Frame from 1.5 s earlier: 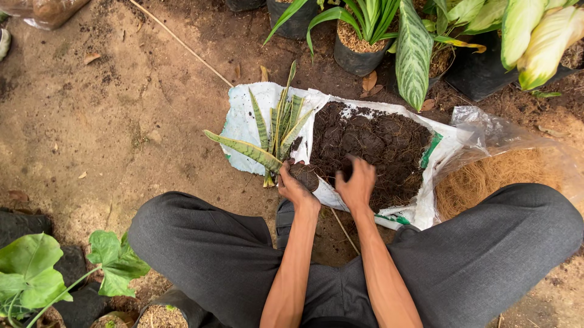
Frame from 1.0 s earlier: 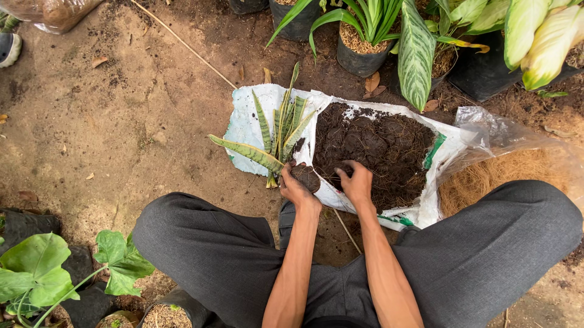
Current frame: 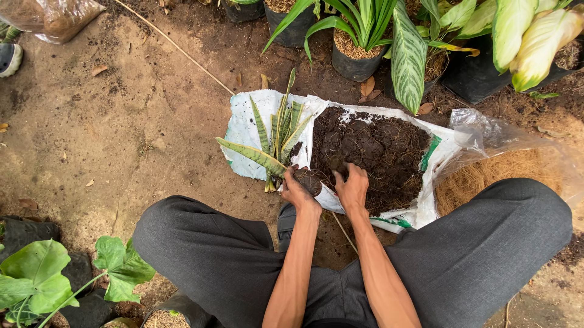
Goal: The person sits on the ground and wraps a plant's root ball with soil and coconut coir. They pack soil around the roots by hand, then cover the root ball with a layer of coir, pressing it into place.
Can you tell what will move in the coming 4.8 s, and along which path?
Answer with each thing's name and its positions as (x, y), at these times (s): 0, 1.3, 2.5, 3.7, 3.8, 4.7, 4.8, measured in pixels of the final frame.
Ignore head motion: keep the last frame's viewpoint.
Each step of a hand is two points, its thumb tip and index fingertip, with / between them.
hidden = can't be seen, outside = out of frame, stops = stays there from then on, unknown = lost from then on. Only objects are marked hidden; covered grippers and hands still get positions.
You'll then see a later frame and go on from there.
snake plant cutting with soil root ball: (281, 169) (315, 178) (312, 171) (290, 176) stops
handful of dark soil: (347, 170) (354, 186) (357, 181) (370, 180) (367, 180) (364, 179) (362, 179)
left hand: (289, 165)/(294, 162) (318, 172)/(333, 169) (316, 165)/(329, 167) (295, 169)/(305, 172) stops
right hand: (332, 166)/(342, 152) (340, 183)/(342, 174) (359, 157)/(353, 171) (394, 157)/(373, 175) (390, 157)/(371, 181) (394, 153)/(367, 178) (383, 151)/(364, 178)

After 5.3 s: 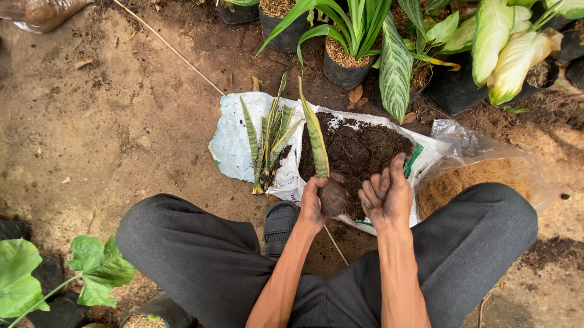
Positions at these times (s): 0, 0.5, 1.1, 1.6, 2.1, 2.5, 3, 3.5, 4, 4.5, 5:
snake plant cutting with soil root ball: (323, 172) (326, 169) (316, 176) (307, 178) (306, 175) (306, 178) (299, 179) (295, 180) (300, 181) (308, 180) (291, 179)
handful of dark soil: (383, 185) (370, 184) (334, 190) (319, 193) hidden hidden hidden hidden hidden hidden hidden
left hand: (323, 173)/(338, 175) (316, 175)/(339, 165) (296, 178)/(316, 172) (299, 182)/(309, 177) (302, 185)/(307, 176) (301, 185)/(309, 179) (307, 191)/(300, 175) (304, 192)/(299, 176) (302, 197)/(299, 177) (295, 184)/(307, 179) (302, 183)/(308, 188)
right hand: (405, 156)/(389, 185) (369, 183)/(372, 167) (336, 198)/(342, 182) (321, 203)/(323, 187) (317, 202)/(318, 187) (318, 204)/(320, 189) (315, 208)/(319, 193) (315, 207)/(315, 195) (319, 205)/(322, 193) (324, 207)/(325, 194) (312, 216)/(308, 202)

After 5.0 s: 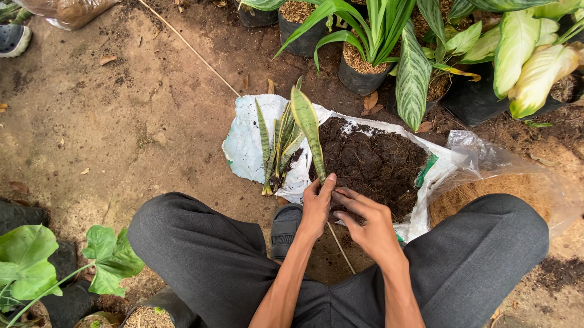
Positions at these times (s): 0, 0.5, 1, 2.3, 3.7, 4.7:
snake plant cutting with soil root ball: (321, 173) (328, 174) (322, 165) (317, 170) (299, 177) (300, 178)
left hand: (332, 177)/(336, 184) (342, 181)/(340, 181) (334, 171)/(335, 172) (313, 173)/(337, 171) (317, 177)/(322, 171) (323, 183)/(324, 178)
right hand: (343, 211)/(339, 196) (351, 201)/(348, 192) (353, 192)/(350, 179) (345, 193)/(347, 182) (322, 205)/(329, 186) (337, 193)/(339, 179)

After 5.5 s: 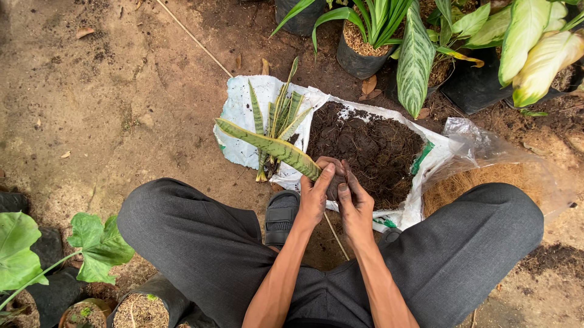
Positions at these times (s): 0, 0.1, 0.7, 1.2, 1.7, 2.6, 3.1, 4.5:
snake plant cutting with soil root ball: (313, 172) (313, 172) (313, 172) (310, 167) (341, 172) (325, 161) (310, 160) (322, 173)
left hand: (333, 168)/(340, 168) (332, 169)/(341, 167) (328, 167)/(340, 163) (317, 169)/(333, 169) (340, 176)/(358, 169) (334, 165)/(342, 162) (311, 161)/(323, 168) (323, 180)/(330, 172)
right hand: (345, 184)/(343, 168) (350, 181)/(341, 168) (348, 182)/(346, 171) (346, 184)/(340, 173) (361, 175)/(349, 171) (358, 186)/(359, 167) (340, 185)/(343, 167) (342, 186)/(342, 168)

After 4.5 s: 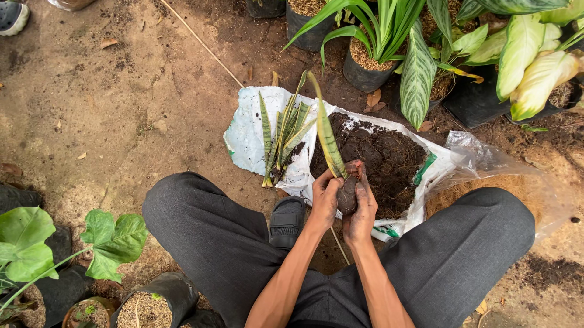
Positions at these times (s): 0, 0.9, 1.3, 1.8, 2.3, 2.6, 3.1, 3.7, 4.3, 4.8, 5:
snake plant cutting with soil root ball: (339, 172) (317, 172) (309, 167) (328, 176) (338, 175) (330, 177) (352, 174) (349, 175) (331, 166) (335, 168) (318, 165)
left hand: (340, 179)/(346, 172) (337, 173)/(346, 162) (323, 170)/(340, 174) (344, 184)/(353, 178) (332, 175)/(360, 177) (344, 175)/(353, 189) (346, 183)/(369, 168) (344, 180)/(366, 169) (332, 170)/(350, 170) (326, 170)/(347, 179) (308, 163)/(333, 170)
right hand: (359, 185)/(358, 168) (344, 190)/(356, 161) (343, 191)/(359, 160) (378, 183)/(356, 170) (375, 184)/(351, 179) (395, 186)/(367, 173) (367, 186)/(353, 177) (391, 181)/(357, 175) (372, 177)/(364, 171) (348, 179)/(347, 166) (340, 181)/(342, 162)

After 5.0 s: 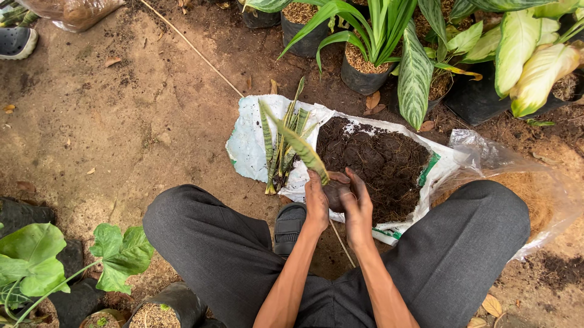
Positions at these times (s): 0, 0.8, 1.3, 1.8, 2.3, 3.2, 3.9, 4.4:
snake plant cutting with soil root ball: (322, 176) (298, 181) (300, 183) (296, 182) (310, 179) (309, 187) (308, 181) (306, 178)
left hand: (312, 174)/(337, 179) (315, 173)/(317, 174) (316, 174)/(316, 178) (311, 176)/(313, 179) (336, 185)/(332, 177) (329, 188)/(333, 182) (326, 180)/(331, 173) (322, 178)/(334, 176)
right hand: (344, 190)/(346, 171) (323, 203)/(327, 185) (326, 202)/(327, 188) (323, 204)/(322, 192) (341, 197)/(347, 177) (342, 197)/(336, 186) (336, 195)/(335, 180) (328, 199)/(330, 182)

